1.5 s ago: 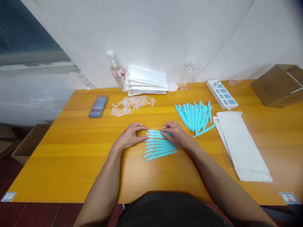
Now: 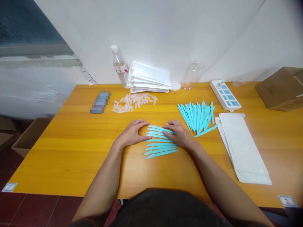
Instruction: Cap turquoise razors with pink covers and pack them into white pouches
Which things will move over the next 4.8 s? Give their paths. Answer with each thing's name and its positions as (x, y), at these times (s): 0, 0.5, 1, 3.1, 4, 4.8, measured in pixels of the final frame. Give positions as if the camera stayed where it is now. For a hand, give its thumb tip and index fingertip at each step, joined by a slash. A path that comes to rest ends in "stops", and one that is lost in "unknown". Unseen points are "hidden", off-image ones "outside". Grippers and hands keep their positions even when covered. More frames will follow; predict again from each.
white pouch: (245, 148) (245, 148) (245, 148) hidden (198, 146) (198, 142)
small bunch of turquoise razors: (160, 132) (160, 132) (159, 132) (159, 144) stops
left hand: (151, 138)/(151, 124) (150, 141)/(151, 125) (150, 144)/(152, 123) (155, 131)/(153, 115) (156, 137)/(154, 126) (145, 134)/(144, 134)

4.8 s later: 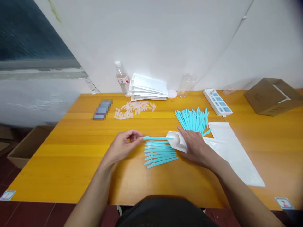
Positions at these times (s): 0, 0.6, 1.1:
white pouch: (194, 144) (188, 146) (180, 142)
left hand: (145, 138)/(144, 138) (148, 140)/(148, 140) (155, 142)/(157, 143)
right hand: (181, 148)/(176, 129) (177, 150)/(173, 126) (171, 150)/(164, 126)

